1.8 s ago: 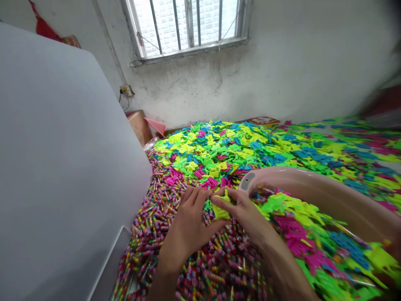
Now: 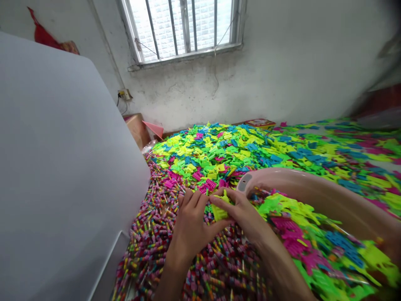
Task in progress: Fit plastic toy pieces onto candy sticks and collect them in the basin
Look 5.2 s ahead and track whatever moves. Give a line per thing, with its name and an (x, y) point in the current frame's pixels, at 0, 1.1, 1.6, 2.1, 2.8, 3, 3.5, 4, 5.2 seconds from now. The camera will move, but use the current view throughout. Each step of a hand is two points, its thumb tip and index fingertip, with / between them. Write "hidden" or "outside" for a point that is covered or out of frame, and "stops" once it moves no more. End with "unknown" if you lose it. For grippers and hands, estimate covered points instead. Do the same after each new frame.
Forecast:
yellow plastic toy piece: (220, 208) (278, 211) (266, 221) stops
yellow plastic toy piece: hidden hidden hidden hidden hidden (209, 195) (208, 192) (220, 188) (215, 193)
striped candy stick: (208, 201) hidden (263, 205) stops
right hand: (208, 196)/(212, 199) (266, 180)/(266, 186) (207, 190)/(207, 190) (218, 201)/(216, 193) unknown

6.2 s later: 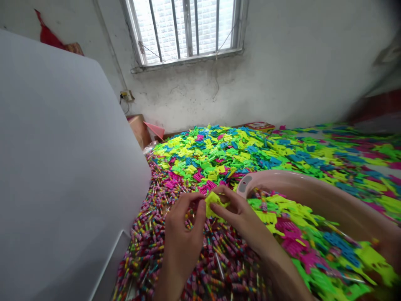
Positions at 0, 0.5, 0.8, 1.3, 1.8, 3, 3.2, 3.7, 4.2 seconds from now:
yellow plastic toy piece: (214, 203) (214, 209) (216, 213) (218, 215) (219, 207) (221, 212) stops
left hand: (204, 202)/(208, 199) (207, 201)/(209, 199) (207, 201)/(205, 197) (206, 202)/(205, 199) (208, 202)/(207, 198) (207, 204)/(209, 201) (207, 204)/(209, 202) (223, 230)/(212, 203) (221, 227)/(213, 206)
right hand: (208, 202)/(208, 197) (209, 197)/(209, 200) (207, 199)/(208, 200) (205, 204)/(209, 201) (209, 198)/(212, 195) (211, 201)/(212, 203) stops

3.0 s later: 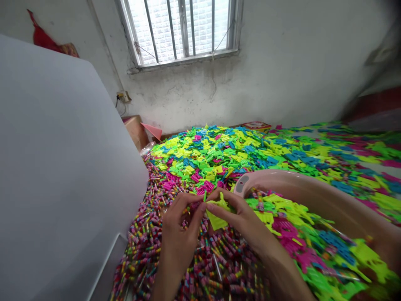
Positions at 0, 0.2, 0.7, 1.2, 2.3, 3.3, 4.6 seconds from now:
left hand: (203, 205)/(205, 202) (203, 205)/(205, 204) (220, 231)/(208, 205) (217, 229)/(209, 208) (219, 228)/(211, 205) (219, 231)/(209, 210) (224, 222)/(207, 208)

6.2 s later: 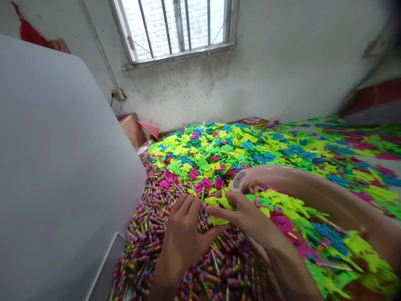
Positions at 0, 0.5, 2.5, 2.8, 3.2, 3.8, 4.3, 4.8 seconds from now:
yellow plastic toy piece: (219, 209) (277, 195) stops
yellow plastic toy piece: hidden hidden hidden (217, 193) (212, 195) (207, 194) (198, 199) (215, 205)
striped candy stick: hidden hidden hidden hidden hidden hidden (185, 216) (194, 197)
left hand: (224, 221)/(209, 211) (220, 249)/(215, 235) (204, 234)/(206, 238) (203, 234)/(206, 235) (205, 234)/(207, 242) (197, 231)/(197, 227) (191, 215)/(190, 224) (194, 197)/(197, 189)
right hand: (204, 206)/(209, 209) (258, 180)/(264, 169) (213, 191)/(212, 187) (214, 191)/(213, 187) (213, 193)/(213, 192) (205, 189)/(206, 188) (193, 194)/(194, 189) (207, 204)/(202, 193)

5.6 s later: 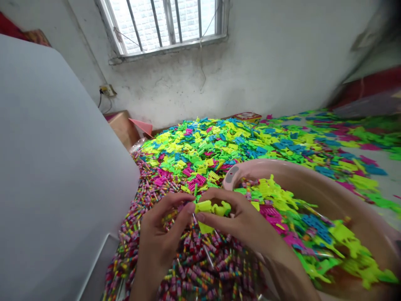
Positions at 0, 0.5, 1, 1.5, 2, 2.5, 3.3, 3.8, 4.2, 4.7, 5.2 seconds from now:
yellow plastic toy piece: (209, 212) (212, 216) (213, 217) (213, 218) (209, 220) (211, 217) (213, 214) (214, 215) (213, 213) (206, 213) (212, 194)
left hand: (191, 204)/(192, 200) (199, 208)/(197, 206) (193, 207)/(193, 207) (194, 210)/(192, 208) (195, 214)/(193, 210) (195, 211)/(192, 210) (191, 201)/(189, 200) (197, 209)/(193, 202) (196, 212)/(194, 204) (189, 213)/(194, 202) (206, 208)/(209, 201)
right hand: (194, 214)/(195, 207) (196, 216)/(198, 213) (196, 217)/(202, 215) (195, 218)/(199, 216) (193, 220)/(195, 215) (196, 215)/(199, 214) (198, 212)/(201, 211) (198, 216)/(199, 210) (196, 214)/(199, 209) (193, 205)/(195, 206) (202, 187)/(204, 191)

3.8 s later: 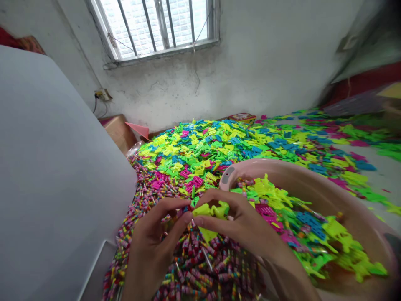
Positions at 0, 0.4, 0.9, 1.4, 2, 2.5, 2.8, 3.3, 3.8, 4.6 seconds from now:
yellow plastic toy piece: (208, 217) (208, 215) (201, 215) (207, 196) (207, 196) (207, 197) (207, 197) (211, 195) (205, 200) (203, 207)
left hand: (192, 211)/(188, 205) (191, 215)/(189, 207) (184, 216)/(189, 204) (202, 210)/(206, 203) (201, 223)/(200, 217) (195, 209)/(195, 210) (189, 194)/(191, 196) (193, 199)/(189, 193) (190, 197)/(188, 197) (187, 199)/(187, 196)
right hand: (193, 219)/(194, 212) (191, 216)/(194, 211) (188, 207)/(191, 208) (197, 189)/(199, 193) (197, 189)/(199, 192) (197, 189)/(198, 193) (197, 190)/(198, 193) (201, 186)/(201, 187) (196, 192)/(197, 197) (191, 198)/(193, 202)

